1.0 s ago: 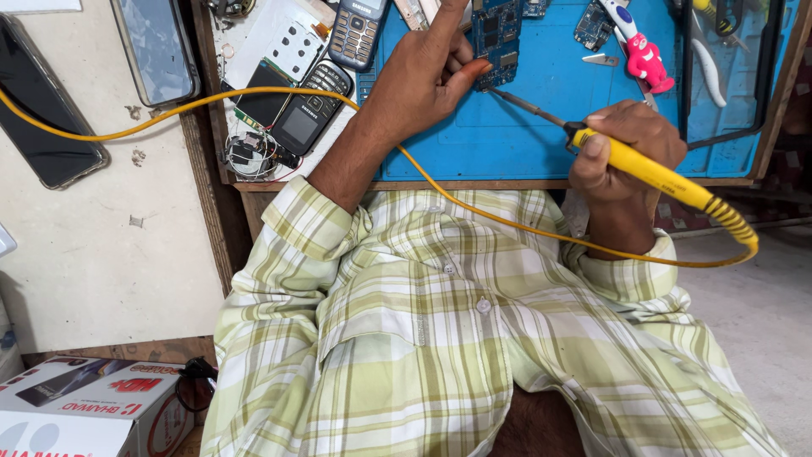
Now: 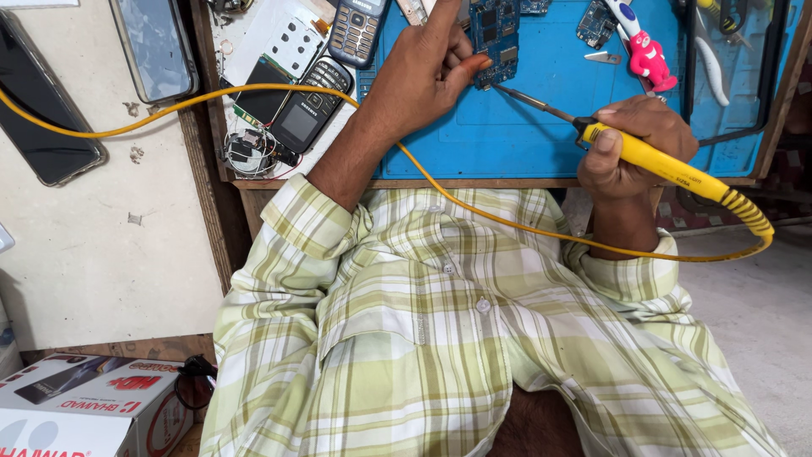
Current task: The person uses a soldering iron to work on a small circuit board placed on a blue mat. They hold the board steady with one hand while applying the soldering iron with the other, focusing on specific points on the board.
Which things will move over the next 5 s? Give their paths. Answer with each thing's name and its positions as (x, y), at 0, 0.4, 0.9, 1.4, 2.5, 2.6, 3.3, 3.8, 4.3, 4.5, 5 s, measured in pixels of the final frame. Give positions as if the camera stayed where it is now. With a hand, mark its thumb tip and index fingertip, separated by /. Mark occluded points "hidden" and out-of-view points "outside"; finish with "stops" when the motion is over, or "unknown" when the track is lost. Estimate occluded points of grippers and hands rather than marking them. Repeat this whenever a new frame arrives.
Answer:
yellow soldering iron: (634, 151) (641, 151) (639, 151) (641, 147) (661, 139) (662, 139) (645, 135) (627, 144) (633, 152) (634, 150) (646, 142)
right hand: (603, 130)/(620, 116) (613, 133)/(624, 117) (611, 133)/(622, 117) (610, 129)/(622, 116) (636, 120)/(636, 103) (639, 120)/(639, 105) (614, 116)/(619, 101) (601, 115)/(608, 117) (603, 128)/(614, 123) (609, 127)/(619, 121) (620, 119)/(628, 110)

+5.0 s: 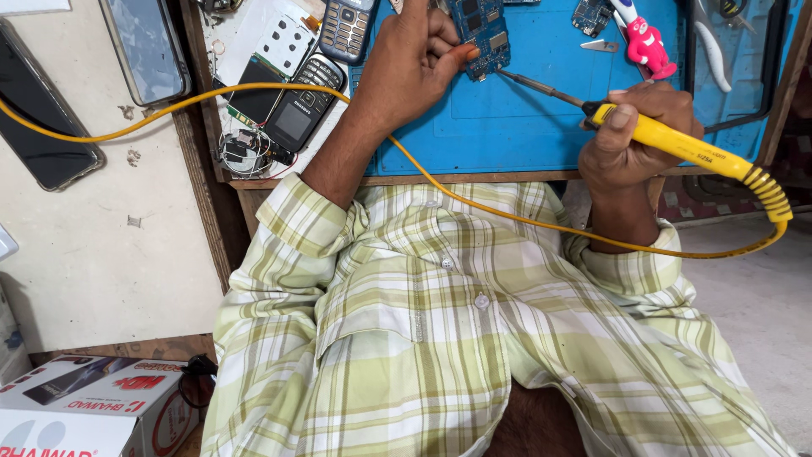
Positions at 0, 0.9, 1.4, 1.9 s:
yellow soldering iron: (646, 131) (654, 134) (668, 131) (651, 142)
right hand: (619, 109)/(627, 99) (633, 112)/(634, 101) (654, 112)/(651, 95) (628, 128)/(630, 105)

